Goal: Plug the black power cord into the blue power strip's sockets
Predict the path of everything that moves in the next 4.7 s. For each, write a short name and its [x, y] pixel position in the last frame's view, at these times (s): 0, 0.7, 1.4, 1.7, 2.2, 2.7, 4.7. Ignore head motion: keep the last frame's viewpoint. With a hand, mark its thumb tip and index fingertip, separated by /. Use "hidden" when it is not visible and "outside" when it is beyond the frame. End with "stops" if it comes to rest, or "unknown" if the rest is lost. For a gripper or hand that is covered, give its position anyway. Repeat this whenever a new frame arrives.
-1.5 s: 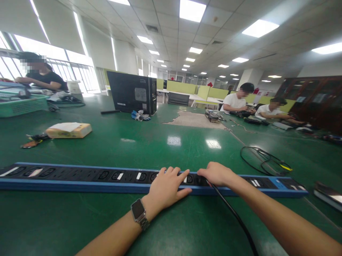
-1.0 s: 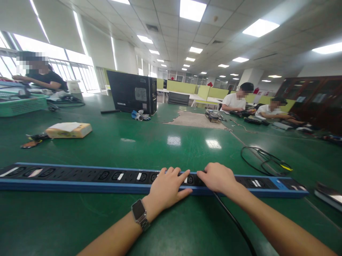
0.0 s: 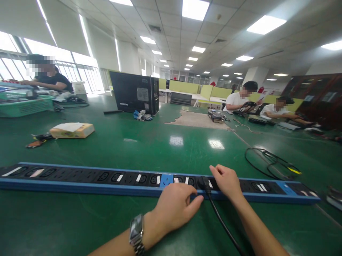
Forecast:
black power cord with plug: [216, 212] [229, 210] [165, 220] [170, 224] [171, 223] [165, 215] [106, 219]
left hand: [202, 198]/[198, 200] [214, 173]/[216, 180] [169, 175]/[169, 195] [173, 177]/[171, 200] [173, 182]/[174, 196] [150, 156]/[153, 169] [129, 177]/[122, 194]

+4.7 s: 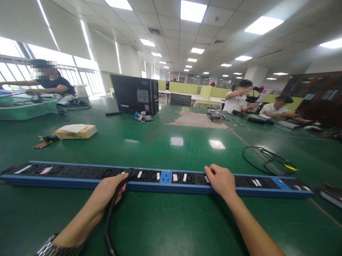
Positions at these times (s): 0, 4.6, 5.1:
black power cord with plug: [110, 210] [136, 162] [135, 223]
left hand: [130, 173]/[124, 189] [34, 109]/[67, 111] [123, 169]/[121, 180]

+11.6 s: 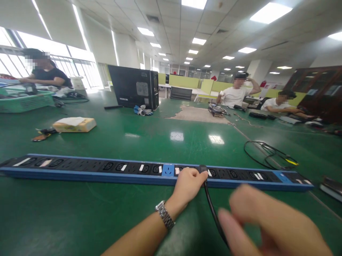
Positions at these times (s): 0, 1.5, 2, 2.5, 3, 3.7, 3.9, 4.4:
black power cord with plug: [211, 204] [232, 206] [231, 219] [228, 211] [288, 209] [284, 214] stops
left hand: [206, 172]/[198, 185] [187, 166]/[184, 167] stops

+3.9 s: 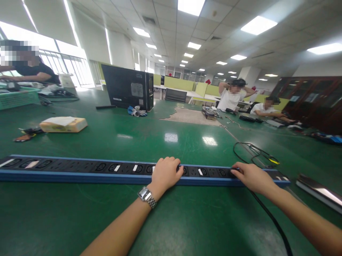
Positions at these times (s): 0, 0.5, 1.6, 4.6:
black power cord with plug: [266, 209] [267, 209] [307, 208] [310, 224]
right hand: [234, 170]/[234, 171] [234, 168]/[244, 176] [262, 167]/[268, 175] [260, 173]/[266, 180]

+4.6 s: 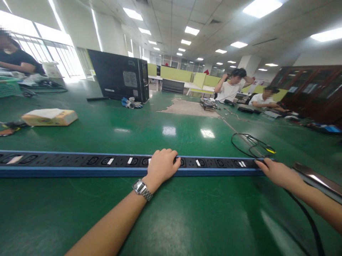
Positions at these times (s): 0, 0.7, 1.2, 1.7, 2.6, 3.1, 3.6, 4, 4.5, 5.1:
black power cord with plug: [302, 208] [310, 199] [312, 203] [325, 196] [311, 198] [299, 198] [287, 197] [276, 196] [269, 196] [260, 191]
right hand: [257, 162]/[262, 169] [265, 159]/[271, 166] [262, 159]/[268, 166] [281, 153]/[287, 159] [262, 160]/[272, 168] unknown

